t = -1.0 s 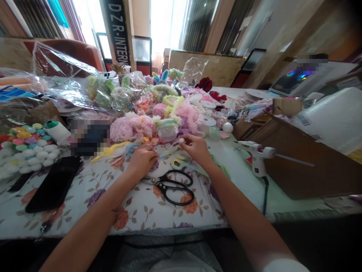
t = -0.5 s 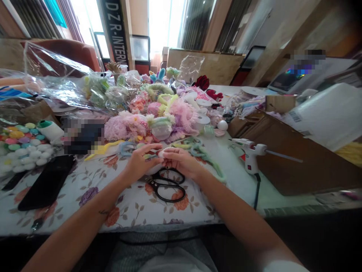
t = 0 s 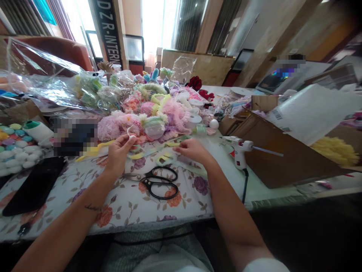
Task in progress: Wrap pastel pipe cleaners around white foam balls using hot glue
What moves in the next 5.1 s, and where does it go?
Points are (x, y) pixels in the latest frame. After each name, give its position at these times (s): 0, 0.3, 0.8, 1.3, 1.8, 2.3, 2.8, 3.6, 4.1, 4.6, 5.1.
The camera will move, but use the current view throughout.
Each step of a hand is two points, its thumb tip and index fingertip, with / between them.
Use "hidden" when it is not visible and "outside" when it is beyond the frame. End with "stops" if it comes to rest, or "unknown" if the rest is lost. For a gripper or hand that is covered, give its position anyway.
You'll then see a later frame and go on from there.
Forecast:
small white foam ball with pearl loop: (132, 138) (132, 138) (134, 146) (134, 150) hidden hidden hidden hidden hidden hidden hidden
long pastel green, yellow and blue pipe cleaner: (176, 147) (173, 159) (199, 146) (187, 154) (189, 141) (187, 140) (181, 133) (172, 146) (178, 147) (184, 148) (185, 144)
left hand: (138, 138)/(138, 137) (137, 137)/(136, 136) (136, 146)/(135, 143) (142, 144)/(139, 146) (145, 147)/(147, 145) (178, 142)/(175, 140) (163, 132)/(161, 134) (158, 129)/(156, 132) (161, 136)/(162, 130) (174, 155)/(180, 156) (166, 142)/(170, 141)
right hand: (172, 145)/(180, 151) (168, 152)/(175, 155) (201, 120)/(201, 130) (193, 154)/(197, 155) (199, 125)/(197, 127) (196, 125)/(195, 127) (206, 123)/(208, 126) (198, 135)/(199, 134) (193, 142)/(192, 141) (194, 148)/(198, 149) (211, 125)/(213, 128)

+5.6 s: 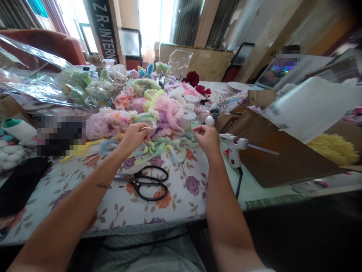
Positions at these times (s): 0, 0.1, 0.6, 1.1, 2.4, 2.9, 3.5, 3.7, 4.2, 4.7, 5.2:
long pastel green, yellow and blue pipe cleaner: (169, 144) (169, 144) (180, 145) (175, 134) (165, 149) (162, 148) (175, 129) (176, 126) (164, 143) (170, 130) (159, 135)
left hand: (153, 130)/(154, 132) (155, 133)/(158, 133) (181, 141)/(185, 136) (164, 130)/(163, 132) (149, 140)/(150, 138) (142, 135)/(144, 133) (168, 130)/(169, 129) (162, 128)/(163, 127) (170, 131)/(173, 129) (154, 130)/(156, 129) (129, 137)/(130, 135)
right hand: (193, 134)/(191, 132) (192, 141)/(190, 138) (184, 136)/(183, 136) (202, 125)/(200, 125) (183, 149)/(181, 146) (197, 136)/(193, 136) (200, 117)/(199, 127) (210, 117)/(207, 126) (172, 132)/(171, 133) (193, 121)/(194, 128) (181, 134)/(183, 138)

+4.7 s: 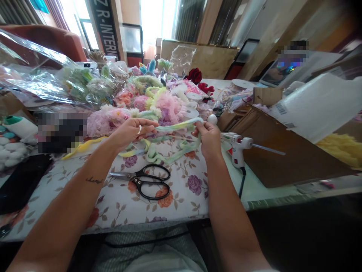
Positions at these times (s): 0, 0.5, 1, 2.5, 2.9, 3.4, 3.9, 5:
long pastel green, yellow and blue pipe cleaner: (173, 128) (161, 134) (158, 137) (158, 150) (155, 152) (162, 149) (159, 149) (154, 150)
left hand: (156, 128)/(158, 128) (131, 136)/(131, 133) (128, 142)/(127, 137) (134, 161)/(138, 157) (139, 160)/(141, 158) (138, 155)/(139, 155) (129, 155)/(129, 158) (134, 151)/(138, 152)
right hand: (196, 119)/(196, 126) (183, 133)/(186, 137) (188, 136)/(185, 135) (171, 144)/(166, 134) (153, 157)/(145, 153) (174, 156)/(182, 160) (179, 143)/(182, 146) (163, 146)/(160, 146)

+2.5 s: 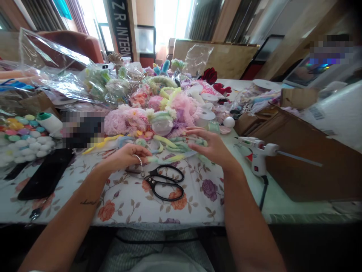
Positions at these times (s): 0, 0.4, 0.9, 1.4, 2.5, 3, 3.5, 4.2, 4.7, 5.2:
long pastel green, yellow and blue pipe cleaner: (174, 151) (170, 153) (177, 151) (174, 150) (168, 151) (174, 149) (175, 148) (185, 144) stops
white hot glue gun: (259, 153) (259, 153) (259, 153) (259, 153) (259, 153) (259, 153) (259, 153) (259, 153) (259, 149) (179, 163)
left hand: (149, 160)/(152, 157) (154, 160)/(155, 158) (152, 155)/(152, 155) (144, 155)/(143, 157) (148, 151)/(151, 152) (144, 144)/(147, 139) (144, 145)/(146, 140) (145, 146)/(146, 140) (146, 146)/(146, 140) (144, 144)/(142, 138)
right hand: (188, 146)/(182, 136) (167, 159)/(159, 154) (189, 159)/(197, 163) (194, 145)/(196, 149) (177, 148)/(173, 148) (180, 139)/(179, 138) (176, 155)/(176, 157) (266, 160)/(270, 159) (242, 156)/(243, 158) (162, 174)/(161, 172)

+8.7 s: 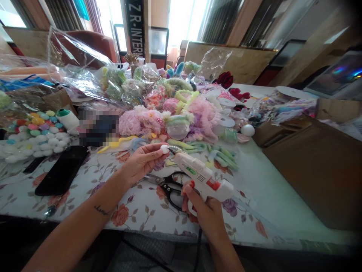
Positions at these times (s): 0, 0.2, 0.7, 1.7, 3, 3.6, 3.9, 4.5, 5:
small white foam ball with pearl loop: (165, 150) (164, 148) (165, 149) (163, 147) (161, 146) (158, 145) (156, 144) (165, 151) (167, 154)
white hot glue gun: (204, 176) (203, 177) (204, 177) (202, 177) (288, 166) stops
left hand: (164, 151)/(165, 144) (163, 150)/(164, 143) (165, 151)/(167, 144) (163, 150)/(165, 142) (161, 147)/(159, 142) (160, 145)/(156, 142) (158, 144)/(153, 141) (169, 154)/(162, 149) (171, 160)/(165, 153)
right hand: (185, 182)/(185, 193) (185, 182)/(185, 193) (186, 182)/(185, 193) (185, 182)/(186, 193) (272, 167)/(274, 174) (199, 168)/(195, 170) (171, 161)/(170, 166) (180, 153)/(181, 157) (179, 154)/(179, 159)

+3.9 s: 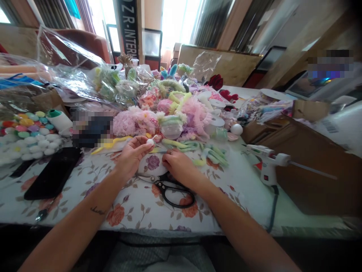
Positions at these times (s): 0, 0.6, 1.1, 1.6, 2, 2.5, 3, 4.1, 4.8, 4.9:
small white foam ball with pearl loop: (150, 143) (159, 149) (162, 153) (163, 155) (163, 156) (164, 155) (164, 153) (164, 153) (165, 155) (165, 156)
long pastel green, yellow and blue pipe cleaner: (195, 153) (200, 148) (194, 145) (194, 145) (194, 146) (197, 146) (200, 146) (202, 148) stops
left hand: (153, 143)/(147, 140) (163, 153)/(156, 148) (165, 158)/(159, 151) (167, 160)/(162, 155) (167, 161)/(162, 156) (166, 159)/(163, 156) (165, 156)/(161, 152) (163, 153)/(159, 149) (166, 156)/(162, 150) (166, 157)/(162, 151)
right hand: (165, 160)/(164, 165) (173, 151)/(174, 155) (172, 152)/(173, 156) (171, 154)/(170, 157) (171, 154)/(170, 156) (171, 155)/(172, 159) (167, 158)/(175, 159) (168, 158)/(171, 157) (170, 156)/(172, 158) (171, 157)/(172, 160)

